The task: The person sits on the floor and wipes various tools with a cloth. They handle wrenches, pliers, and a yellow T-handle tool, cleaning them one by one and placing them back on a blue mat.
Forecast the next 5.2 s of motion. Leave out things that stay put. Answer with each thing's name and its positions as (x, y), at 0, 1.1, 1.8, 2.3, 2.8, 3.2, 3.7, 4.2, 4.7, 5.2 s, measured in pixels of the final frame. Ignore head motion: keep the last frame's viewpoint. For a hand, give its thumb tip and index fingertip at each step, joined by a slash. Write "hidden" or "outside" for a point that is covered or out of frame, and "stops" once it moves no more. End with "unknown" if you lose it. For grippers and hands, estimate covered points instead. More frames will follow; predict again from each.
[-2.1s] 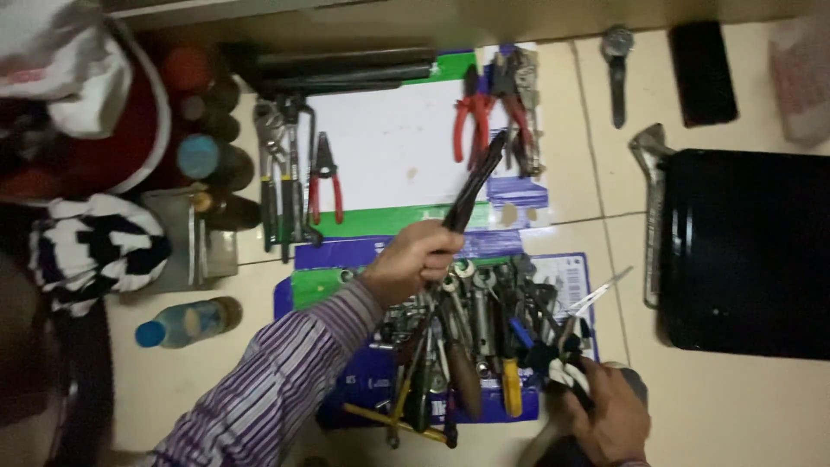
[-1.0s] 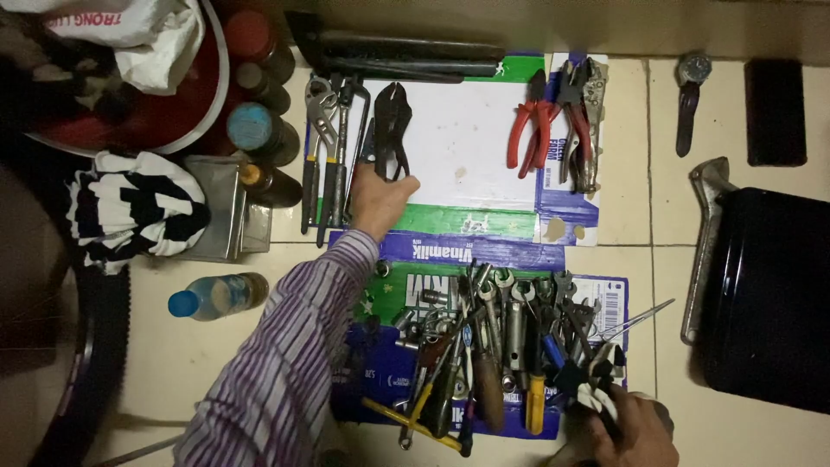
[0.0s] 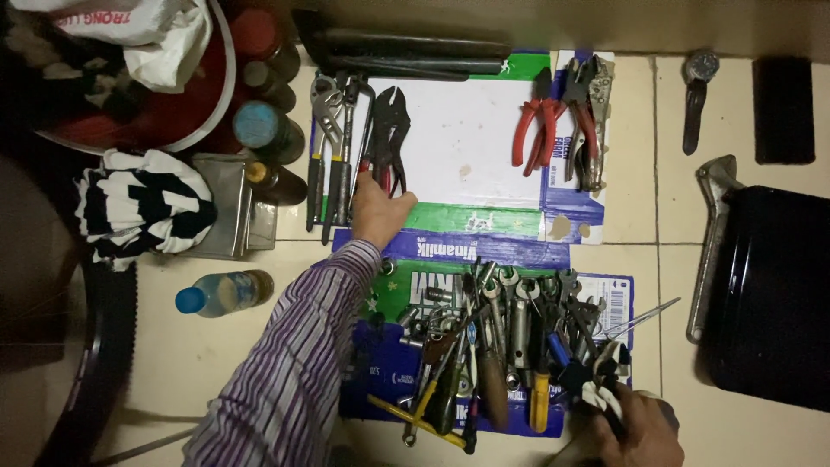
black locking pliers: (389, 137) (403, 143) (403, 143) (403, 143) (403, 143) (402, 145) (393, 151) (398, 157) stops
red-handled wire stripper: (366, 166) (380, 165) (427, 165) (385, 200) (449, 183) stops
dark red combination pliers: (577, 112) (577, 112) (577, 112) (577, 112) (577, 112) (577, 112) (577, 112) (577, 112) (581, 112) (556, 104)
left hand: (409, 195)/(379, 181) (404, 194)/(396, 208) (447, 199)/(440, 207) (412, 231)/(408, 244) (465, 190)/(441, 209) (425, 181)/(388, 169) (411, 195)/(377, 173) (590, 157)/(544, 142) (605, 167)/(560, 109) (572, 157)/(558, 124)

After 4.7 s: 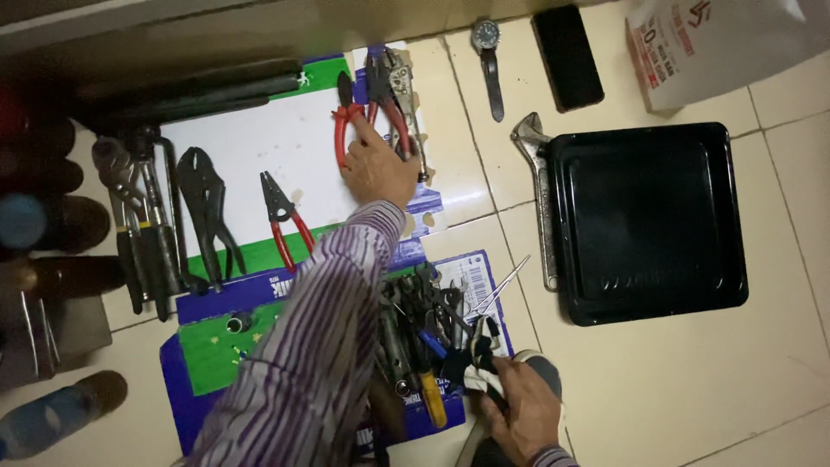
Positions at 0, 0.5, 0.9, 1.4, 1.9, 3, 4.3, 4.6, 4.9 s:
silver locking pliers: (406, 109) (406, 109) (401, 110) (383, 147) (144, 233) (186, 200) (178, 194) (178, 207) (183, 204)
dark red combination pliers: (385, 109) (359, 107) (358, 116) stops
left hand: (418, 158)/(351, 115) (380, 159)/(355, 130) (430, 165)/(385, 136) (381, 165)/(392, 160) (174, 270)/(179, 264) (211, 231)/(191, 244) (221, 232)/(185, 264) (219, 244)/(187, 258) (217, 246)/(168, 248)

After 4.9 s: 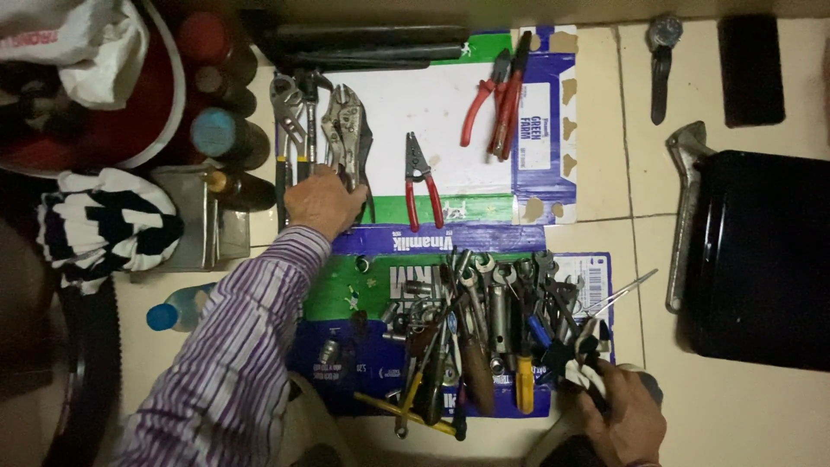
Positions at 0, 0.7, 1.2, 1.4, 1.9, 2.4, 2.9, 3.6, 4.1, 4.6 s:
red-handled wire stripper: (419, 175) (424, 170) (337, 151) (322, 169) stops
dark red combination pliers: (514, 91) (514, 91) (514, 91) (514, 91) (518, 89) (526, 110) (313, 181) (341, 166) (336, 178) (283, 155)
left hand: (367, 187)/(322, 180) (447, 198)/(410, 183) (363, 175)/(341, 178) (345, 193)/(299, 168) (526, 124)/(496, 130) (511, 155)/(508, 174) (312, 238)/(315, 241) (353, 219)/(350, 220) (343, 229)/(348, 228) (302, 203)/(297, 209)

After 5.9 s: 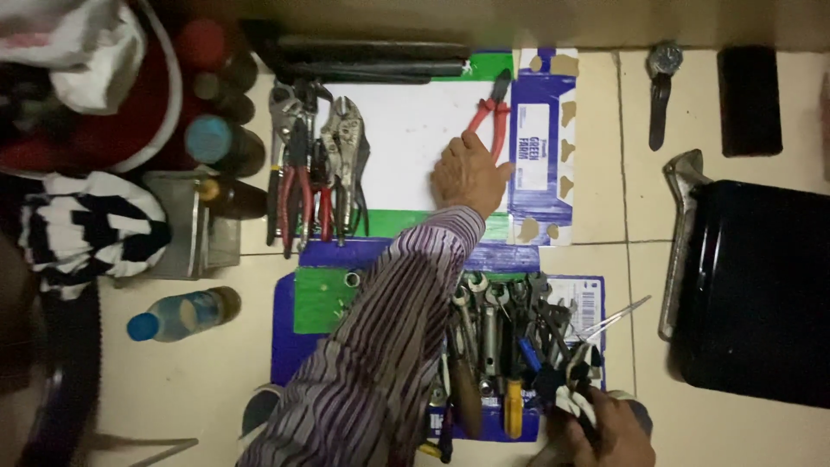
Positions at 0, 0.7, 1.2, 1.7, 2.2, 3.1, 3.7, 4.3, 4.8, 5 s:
bright red diagonal cutters: (492, 113) (471, 128) (320, 169) (321, 157) (324, 147) (321, 128) stops
left hand: (511, 165)/(470, 142) (470, 167)/(466, 172) (339, 221)/(304, 209) (343, 199)/(307, 198) (340, 177)/(309, 180) (332, 203)/(303, 180) (324, 206)/(300, 210) (307, 215)/(273, 207) (334, 242)/(320, 242) (337, 256)/(322, 252)

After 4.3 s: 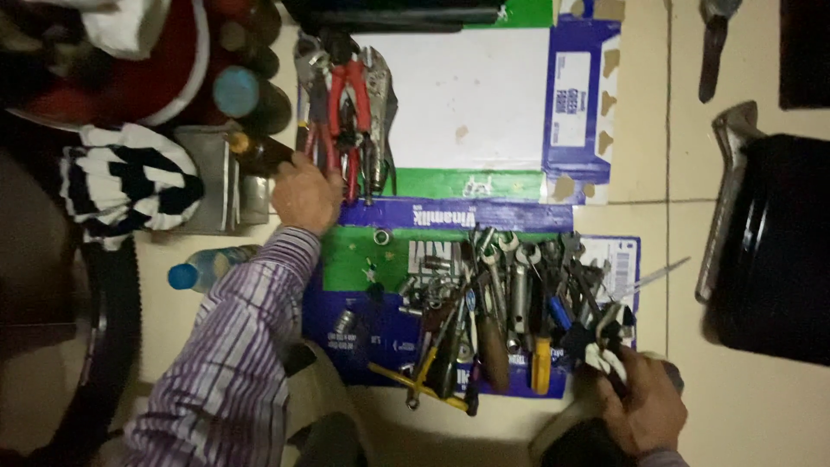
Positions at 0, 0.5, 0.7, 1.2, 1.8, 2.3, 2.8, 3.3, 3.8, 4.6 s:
yellow T-handle socket wrench: (438, 335) (438, 335) (438, 335) (441, 341) (443, 332) (447, 340) (445, 397) (521, 333) (521, 329) (507, 313)
black and white cloth: (598, 348) (594, 349) (596, 345) (601, 348) (600, 344) (599, 343) (623, 340) (517, 328) (520, 313) (486, 312)
left hand: (335, 170)/(301, 161) (364, 196)/(348, 196) (367, 209)/(351, 206) (423, 402)/(409, 379) (433, 403)/(416, 381) (446, 397)/(427, 406) outside (506, 415)/(492, 431) (485, 405)/(468, 401) (477, 392)/(446, 401)
right hand: (602, 382)/(617, 348) (598, 384)/(617, 348) (600, 381)/(618, 349) (602, 374)/(622, 350) (600, 374)/(621, 349) (599, 375)/(618, 350) (629, 353)/(619, 345) (521, 329)/(514, 322) (528, 296)/(526, 295) (482, 321)/(487, 324)

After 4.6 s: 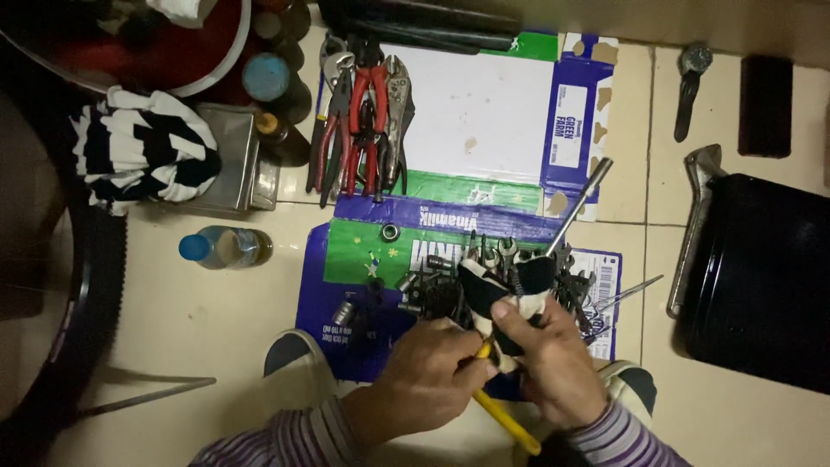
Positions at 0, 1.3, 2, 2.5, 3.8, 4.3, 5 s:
yellow T-handle socket wrench: (511, 309) (454, 298) (466, 293) (507, 275) (537, 312) (514, 302) (537, 306)
black and white cloth: (506, 296) (465, 348) (447, 362) (494, 330) (629, 239) (646, 262) (687, 254)
left hand: (496, 368)/(466, 376) (473, 293)/(451, 326) (477, 265)/(457, 295) (510, 382)/(498, 304) (507, 358)/(515, 364) (474, 337)/(479, 323) (496, 334)/(503, 343)
right hand: (502, 303)/(507, 308) (470, 366)/(459, 358) (444, 385)/(434, 354) (482, 349)/(483, 313) (612, 231)/(623, 236) (697, 244)/(659, 229) (716, 230)/(696, 241)

